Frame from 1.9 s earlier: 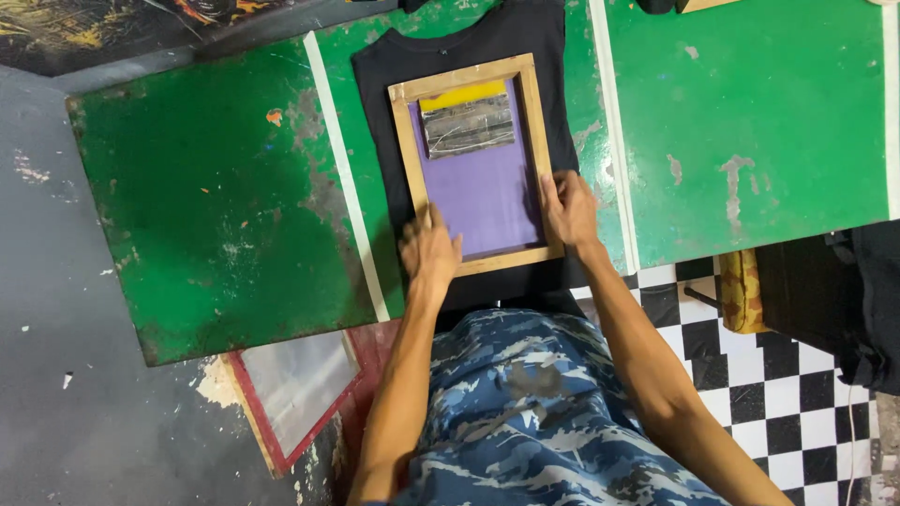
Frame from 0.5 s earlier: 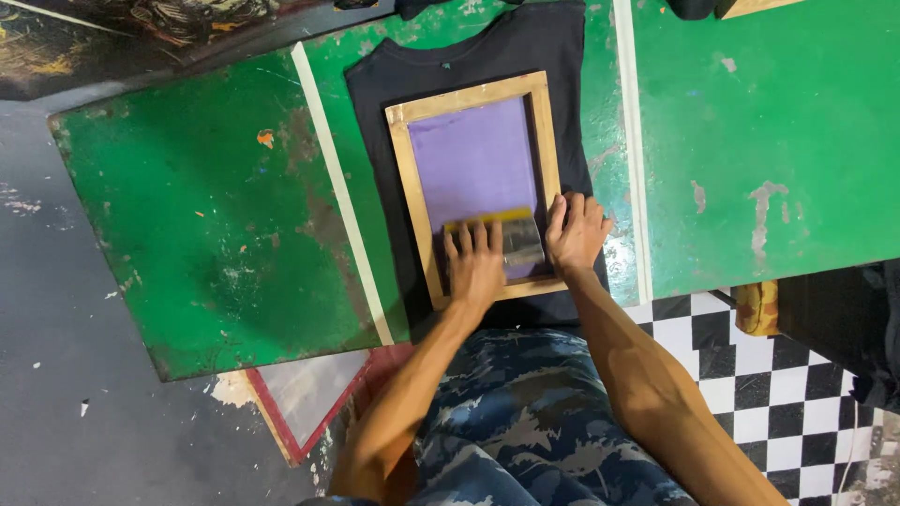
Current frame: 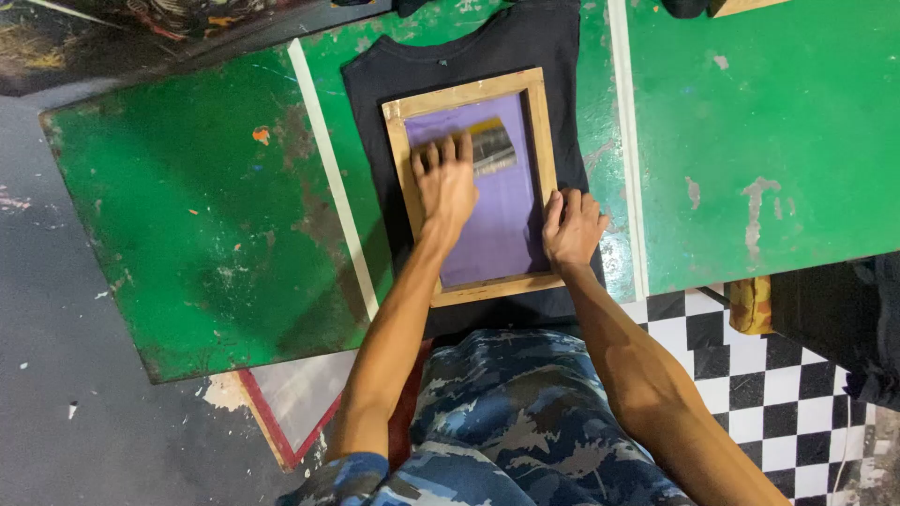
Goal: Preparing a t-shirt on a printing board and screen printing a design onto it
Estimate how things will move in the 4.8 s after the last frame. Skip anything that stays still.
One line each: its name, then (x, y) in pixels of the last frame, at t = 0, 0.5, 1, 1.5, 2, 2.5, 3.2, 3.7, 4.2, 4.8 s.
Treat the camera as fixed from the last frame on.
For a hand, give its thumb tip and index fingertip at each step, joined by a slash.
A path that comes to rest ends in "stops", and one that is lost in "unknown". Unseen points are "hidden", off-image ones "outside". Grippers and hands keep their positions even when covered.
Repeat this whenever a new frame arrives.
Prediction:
metal squeegee with yellow blade: (467, 152) (484, 232) (477, 159) (492, 251) (475, 158) (493, 270) (489, 154) (488, 229) (475, 155) (444, 196)
left hand: (465, 178)/(464, 134) (480, 238)/(485, 209) (471, 186)/(475, 141) (483, 254)/(491, 225) (465, 178)/(470, 141) (483, 270)/(490, 239) (471, 167)/(479, 131) (477, 238)/(482, 195) (465, 154)/(471, 117) (435, 269)/(409, 222)

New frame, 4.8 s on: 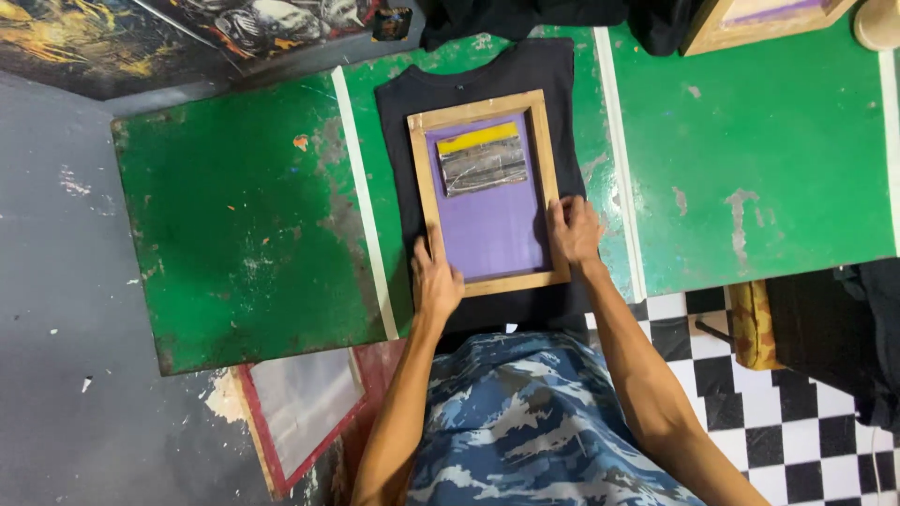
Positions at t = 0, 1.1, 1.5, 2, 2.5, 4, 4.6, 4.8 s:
small wooden screen frame with purple mesh: (488, 194) (483, 188) (486, 190) (486, 190) (485, 188) (503, 188) (509, 193) (505, 195)
left hand: (455, 272)/(434, 227) (464, 294)/(450, 272) (465, 289)/(444, 251) (465, 286)/(436, 243) (463, 283)/(439, 245) (473, 287)/(464, 270) (478, 300)/(471, 284) (478, 303)/(473, 286)
right hand: (552, 204)/(564, 207) (538, 286)/(548, 258) (542, 285)/(553, 258) (544, 282)/(557, 255) (542, 276)/(555, 250) (550, 285)/(564, 262) (553, 297)/(564, 276) (554, 299)/(562, 280)

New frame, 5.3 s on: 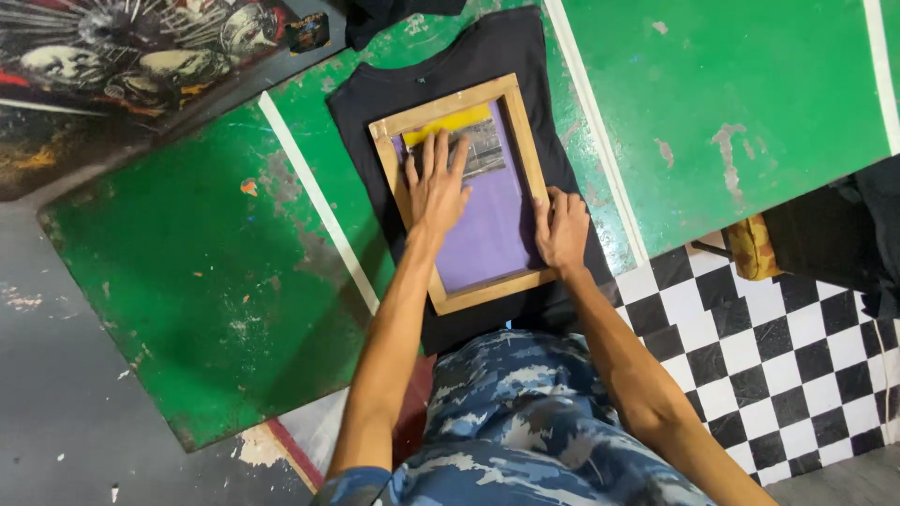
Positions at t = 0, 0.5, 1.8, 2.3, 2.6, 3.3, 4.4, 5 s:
small wooden screen frame with purple mesh: (465, 193) (459, 188) (452, 186) (448, 189) stops
metal squeegee with yellow blade: (453, 143) (453, 142) (461, 250) (430, 146) (445, 210) (429, 153) (435, 159) (427, 190)
left hand: (466, 191)/(465, 140) (461, 173)/(464, 131) (477, 255)/(482, 230) (452, 150)/(455, 128) (470, 214)/(473, 196) (451, 154)/(456, 136) (459, 174)/(463, 147) (452, 198)/(455, 170)
right hand: (537, 199)/(547, 188) (543, 197)/(540, 187) (536, 195)/(534, 191) stops

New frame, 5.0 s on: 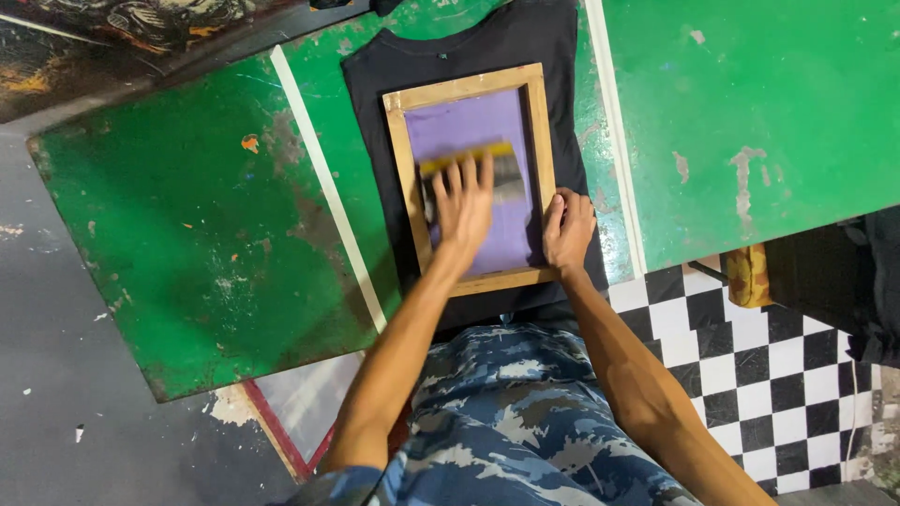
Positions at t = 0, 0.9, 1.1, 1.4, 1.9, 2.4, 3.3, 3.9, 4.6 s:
small wooden screen frame with purple mesh: (471, 180) (472, 181) (470, 180) (466, 198) (470, 195) (485, 210) (485, 200) (473, 186) (471, 188)
metal squeegee with yellow blade: (470, 179) (453, 178) (453, 178) (453, 178) (453, 178) (453, 178) (453, 178) (453, 178) (462, 134)
left hand: (478, 187)/(486, 159) (482, 263)/(478, 231) (472, 277)/(450, 249) (466, 291)/(432, 251) (454, 296)/(437, 257) (458, 300)/(436, 280) (455, 289)/(434, 268) (458, 287)/(442, 271) (455, 164)/(464, 104)
right hand: (558, 200)/(556, 194) (556, 192)/(556, 186) (553, 189)/(553, 183) (514, 276)/(536, 213) (528, 283)/(535, 258) (533, 301)/(565, 219) (541, 286)/(580, 213) (525, 277)/(559, 227) (517, 229)/(534, 192)

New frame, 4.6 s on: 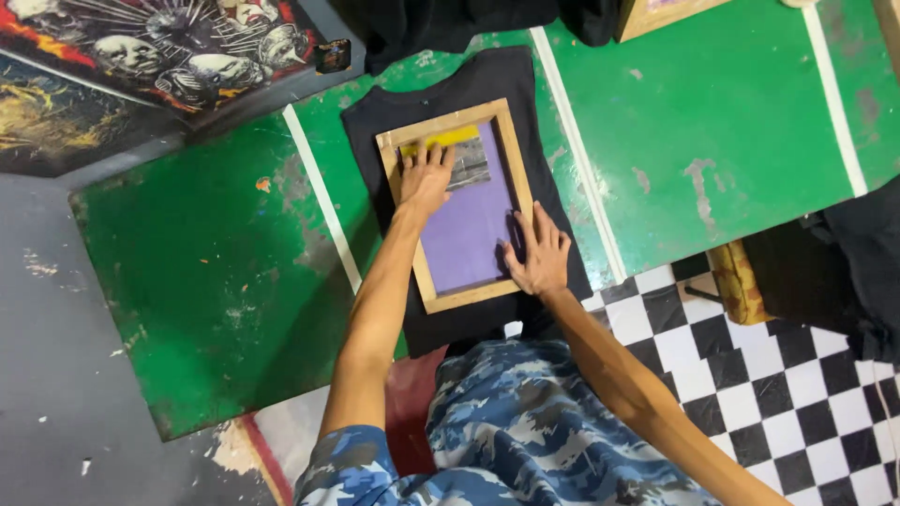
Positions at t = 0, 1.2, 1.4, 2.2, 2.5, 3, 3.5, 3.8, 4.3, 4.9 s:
small wooden screen frame with purple mesh: (457, 205) (586, 173) (651, 158) (701, 147) (695, 133) stops
metal squeegee with yellow blade: (444, 159) (701, 124) stops
black t-shirt: (457, 202) (457, 202) (457, 202) (457, 202) (457, 202) (448, 198) (479, 177) (678, 239) outside outside
left hand: (448, 198)/(452, 147) (535, 218)/(504, 208) (587, 201)/(559, 194) (639, 181)/(611, 167) (609, 205)/(580, 190) (394, 264)/(364, 259) (493, 251)/(488, 250) (689, 314)/(672, 302) (876, 259)/(866, 251) outside
right hand: (505, 245)/(516, 211) (648, 194)/(657, 159) (715, 181)/(730, 152) (748, 177)/(765, 152) (739, 176)/(770, 145) (538, 218)/(543, 204) (518, 236)/(514, 231) (675, 280)/(658, 278) outside outside

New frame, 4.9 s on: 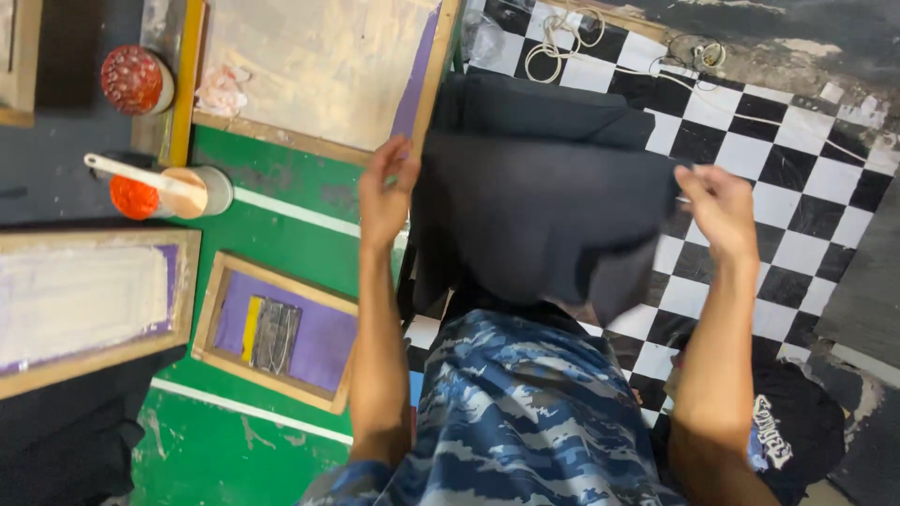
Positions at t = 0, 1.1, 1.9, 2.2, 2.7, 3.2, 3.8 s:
black t-shirt: (541, 225) (541, 235) (560, 228) (527, 304) (409, 408) outside outside
pile of black t-shirts: (548, 112) (546, 227) (573, 223) (548, 301) (417, 387) outside outside
left hand: (414, 164)/(410, 150) (496, 271)/(506, 268) (493, 233)/(484, 244) (476, 265)/(470, 273) (392, 380)/(398, 375) outside outside
right hand: (675, 179)/(700, 196) (480, 208)/(505, 171) (583, 291)/(530, 250) (606, 365)/(556, 365) outside outside outside

